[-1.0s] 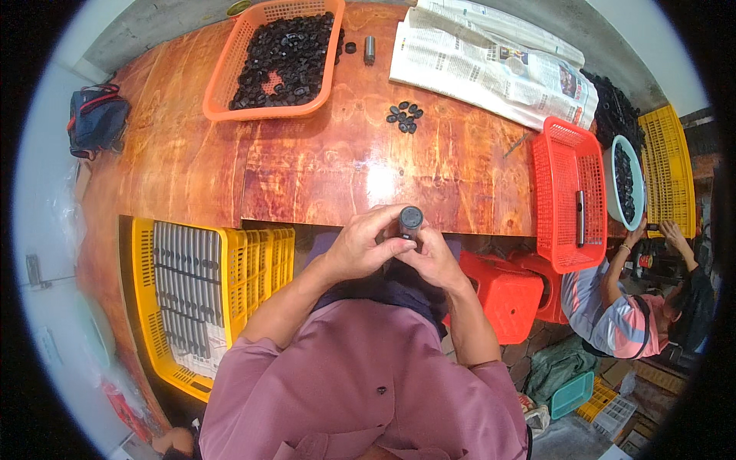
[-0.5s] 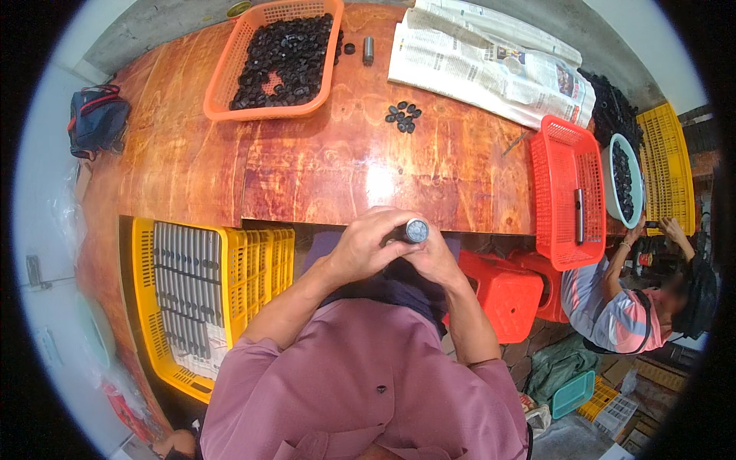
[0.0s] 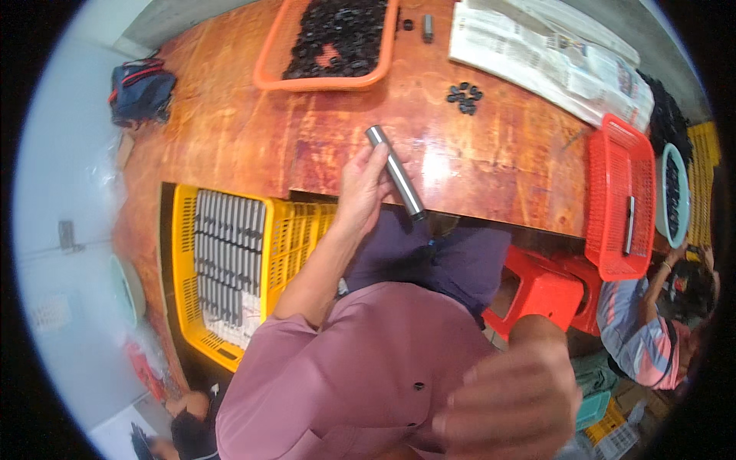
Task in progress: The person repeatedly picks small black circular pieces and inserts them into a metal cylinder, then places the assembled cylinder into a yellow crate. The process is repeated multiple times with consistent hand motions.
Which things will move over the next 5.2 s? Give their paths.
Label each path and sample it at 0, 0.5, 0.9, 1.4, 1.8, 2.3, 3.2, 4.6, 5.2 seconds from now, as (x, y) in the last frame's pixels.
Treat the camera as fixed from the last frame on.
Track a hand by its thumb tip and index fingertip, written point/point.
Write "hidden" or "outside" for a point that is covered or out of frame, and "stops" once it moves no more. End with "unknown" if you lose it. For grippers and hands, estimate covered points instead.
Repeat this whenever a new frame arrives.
metal cylinder with black end: (396, 172) (334, 195) (217, 315) (255, 312) (255, 305) (257, 303) hidden hidden hidden
metal cylinder with black end: (629, 225) (629, 225) (629, 225) (629, 225) (629, 225) (629, 225) (629, 225) (620, 213) (602, 210)
left hand: (381, 145)/(393, 150) (324, 176)/(332, 166) (215, 308)/(209, 305) (247, 317)/(252, 314) (251, 305)/(262, 301) (253, 299)/(263, 298) (217, 275)/(222, 274) (370, 141)/(369, 134) (364, 137)/(363, 136)
right hand: (462, 417)/(449, 402) (497, 422)/(487, 397) (511, 163)/(502, 133) (470, 159)/(461, 149) (466, 161)/(459, 157) (466, 156)/(461, 153) (444, 216)/(440, 208) (619, 227)/(627, 225) (599, 222)/(606, 223)

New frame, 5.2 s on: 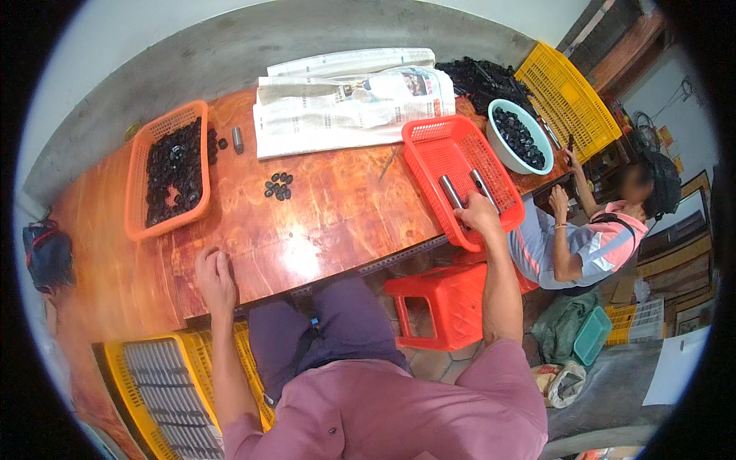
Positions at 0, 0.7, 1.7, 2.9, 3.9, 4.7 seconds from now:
metal cylinder with black end: (455, 200) (476, 159) (261, 248) (261, 249) stops
left hand: (221, 255)/(222, 254) (222, 253)/(218, 249) (263, 236)/(267, 224) (260, 238)/(263, 221) (253, 242)/(254, 221) (260, 245)/(254, 219)
right hand: (459, 211)/(468, 207) (471, 170)/(474, 167) (315, 206)/(315, 204) (299, 198)/(298, 185) (299, 198)/(300, 186) (307, 186)/(307, 181)

